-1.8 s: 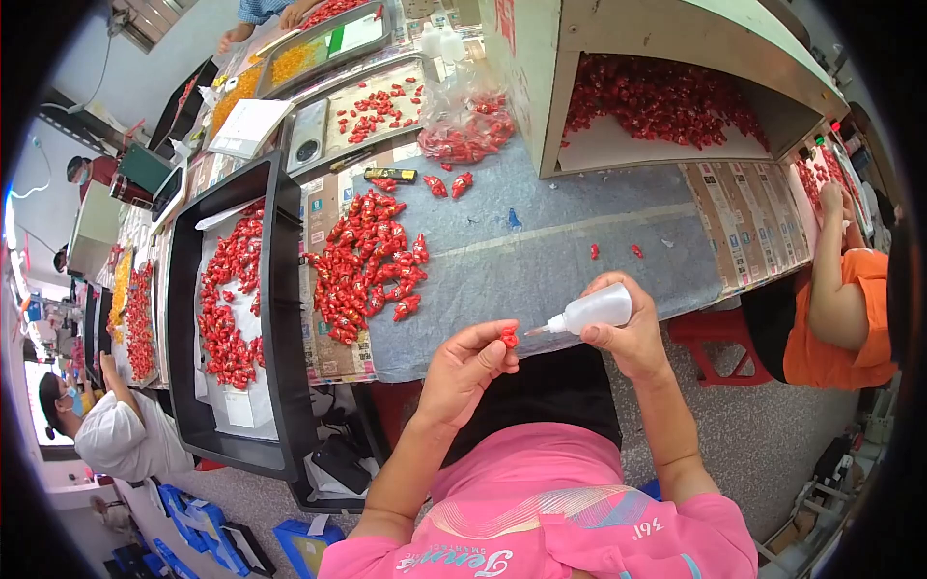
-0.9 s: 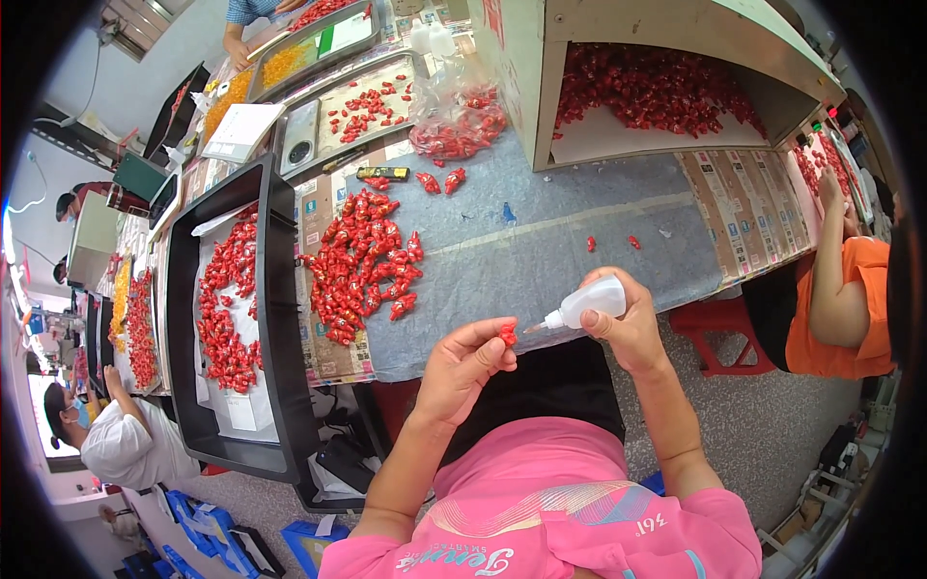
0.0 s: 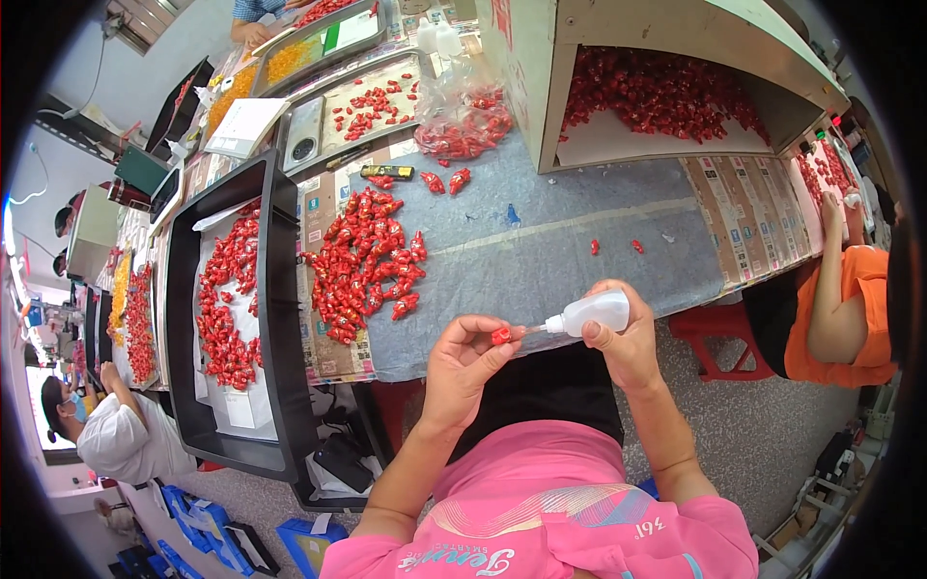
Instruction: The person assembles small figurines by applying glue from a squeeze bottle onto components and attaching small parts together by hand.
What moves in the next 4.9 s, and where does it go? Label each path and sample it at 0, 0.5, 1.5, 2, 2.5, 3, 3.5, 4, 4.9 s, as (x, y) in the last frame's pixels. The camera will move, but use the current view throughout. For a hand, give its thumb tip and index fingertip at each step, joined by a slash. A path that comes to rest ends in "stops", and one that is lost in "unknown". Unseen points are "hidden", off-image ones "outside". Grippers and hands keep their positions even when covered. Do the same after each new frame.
white squeeze glue bottle: (594, 313) (588, 314) (586, 327) (587, 334) (587, 333) (587, 331) (562, 299) (522, 264) (522, 264)
red figurine body: (501, 336) (500, 338) (501, 343) (506, 343) (505, 343) (505, 344) (491, 339) (507, 355) (521, 362)
right hand: (586, 327)/(590, 297) (579, 326)/(586, 298) (576, 340)/(583, 312) (578, 346)/(588, 318) unknown

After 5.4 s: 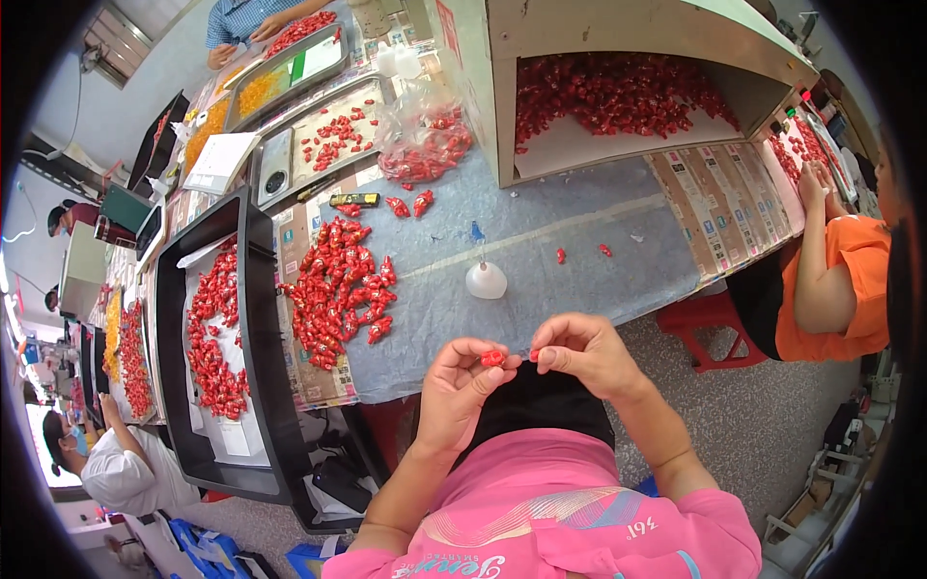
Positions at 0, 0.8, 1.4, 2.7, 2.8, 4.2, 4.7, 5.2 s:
red figurine body: (494, 358) (506, 374) (514, 376) (520, 384) (521, 386) (508, 377) stops
small red figurine part: (535, 355) (516, 368) (522, 375) (529, 387) (531, 388) (516, 381) stops
left hand: (500, 373)/(488, 352) (513, 380)/(497, 371) (514, 380)/(505, 376) (514, 394)/(501, 383) (515, 395)/(502, 385) (505, 386)/(492, 380) stops
right hand: (542, 353)/(534, 344) (526, 367)/(526, 368) (528, 374)/(532, 371) (537, 382)/(540, 376) (537, 384)/(541, 377) (523, 379)/(527, 371) stops

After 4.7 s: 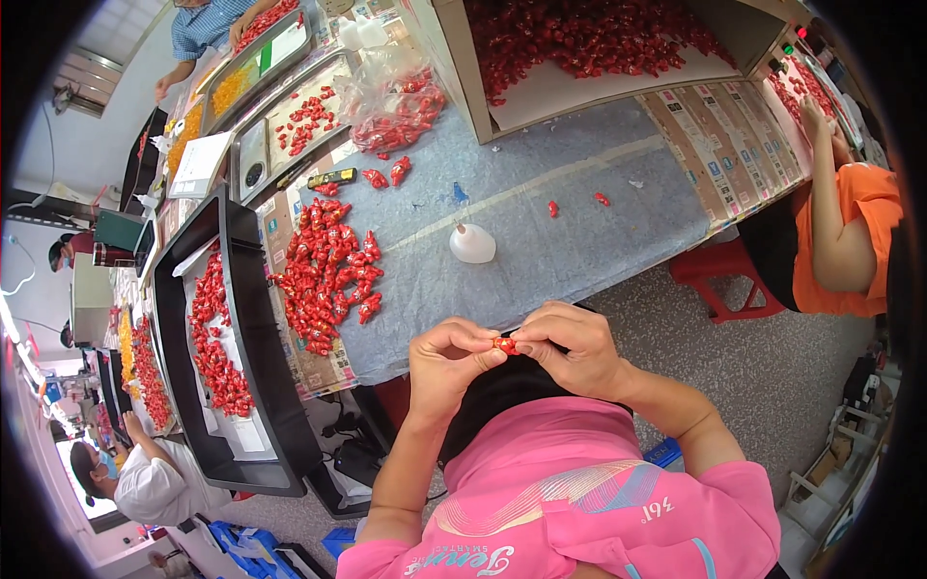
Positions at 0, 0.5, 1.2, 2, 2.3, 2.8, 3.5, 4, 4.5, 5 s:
left hand: (503, 355)/(487, 351) (501, 355)/(484, 351) (498, 353)/(483, 348) (487, 342)/(476, 335) (487, 347)/(477, 334) (496, 354)/(479, 339) (501, 364)/(486, 351) (493, 353)/(483, 335) (492, 350)/(489, 336) (494, 357)/(493, 345)

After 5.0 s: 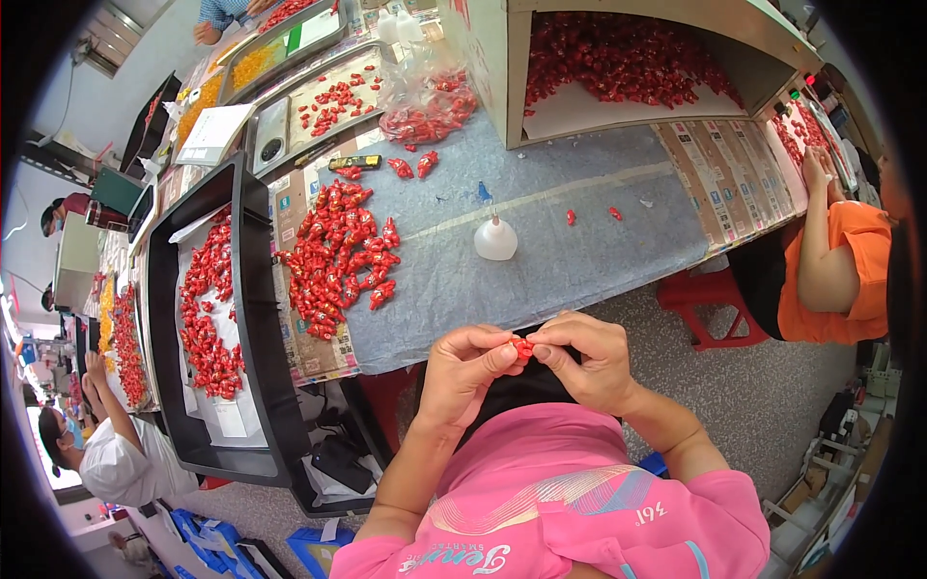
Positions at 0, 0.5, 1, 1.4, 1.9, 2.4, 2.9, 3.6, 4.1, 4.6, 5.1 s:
red figurine body: (521, 349) (523, 352) (522, 355) (520, 357) (520, 359) (521, 360) (519, 354) (520, 361) (508, 349) (450, 305) (393, 278)
small red figurine part: (529, 350) (530, 355) (530, 359) (528, 361) (527, 362) (528, 363) (529, 358) (526, 367) (514, 354) (459, 307) (404, 275)
left hand: (507, 351)/(507, 339) (511, 357)/(507, 343) (517, 366)/(510, 346) (516, 370)/(510, 353) (517, 371)/(509, 356) (515, 371)/(508, 355) (510, 364)/(501, 345) (512, 368)/(504, 353) (496, 351)/(493, 341) (439, 313)/(430, 304) (382, 299)/(374, 289)

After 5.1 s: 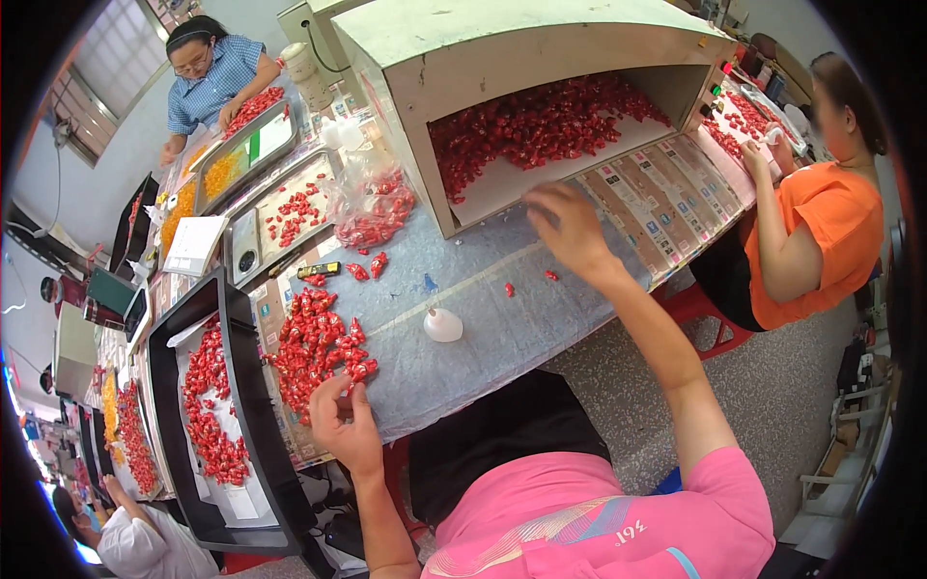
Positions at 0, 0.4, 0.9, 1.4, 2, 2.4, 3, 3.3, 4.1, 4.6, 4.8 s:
white squeeze glue bottle: (442, 324) (442, 324) (442, 324) (442, 324) (442, 324) (506, 353) (515, 347) stops
red figurine body: hidden hidden (496, 336) (468, 402) (440, 399) (431, 397) (450, 392) stops
left hand: (359, 388)/(350, 381) (423, 411)/(416, 404) (471, 414)/(461, 399) (470, 418)/(459, 401) (432, 412)/(432, 389) (421, 398)/(435, 385) (447, 400)/(452, 377) (449, 401)/(454, 378) unknown
right hand: (537, 216)/(530, 198) (511, 160)/(499, 145) (504, 344)/(496, 330) (483, 403)/(473, 388) (453, 341)/(447, 302) (507, 371)/(504, 335) (515, 360)/(513, 333) (513, 350)/(511, 331) stops

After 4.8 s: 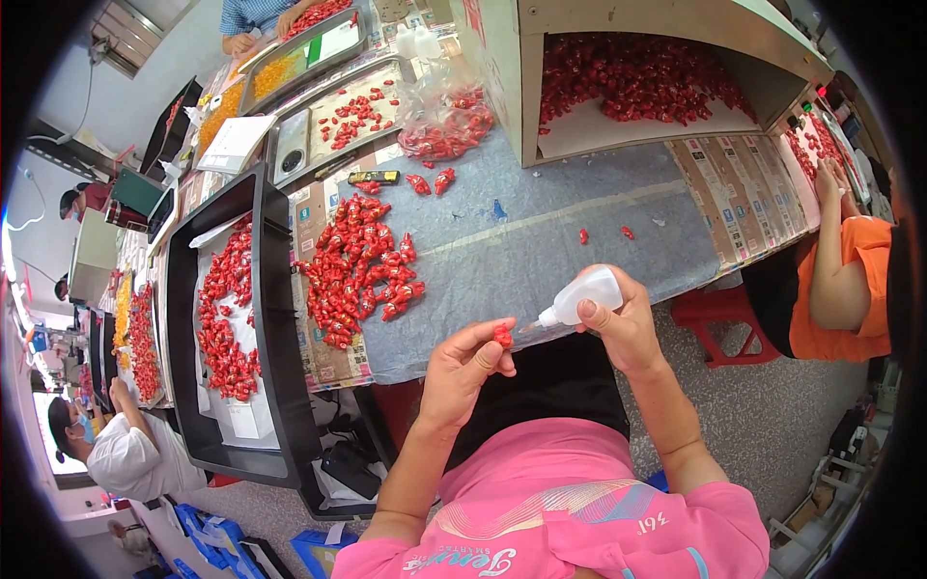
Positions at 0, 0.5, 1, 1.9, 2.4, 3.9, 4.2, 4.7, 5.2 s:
white squeeze glue bottle: (585, 297) (586, 298) (587, 300) (587, 308) (583, 314) (590, 329) stops
left hand: (498, 344)/(510, 321) (499, 344)/(511, 321) (499, 344)/(508, 322) (507, 347)/(500, 328) (510, 349)/(498, 329) (524, 352)/(495, 340) stops
right hand: (582, 304)/(578, 284) (580, 305)/(577, 281) (582, 306)/(578, 287) (584, 316)/(582, 289) (583, 320)/(579, 296) (586, 339)/(586, 311) stops

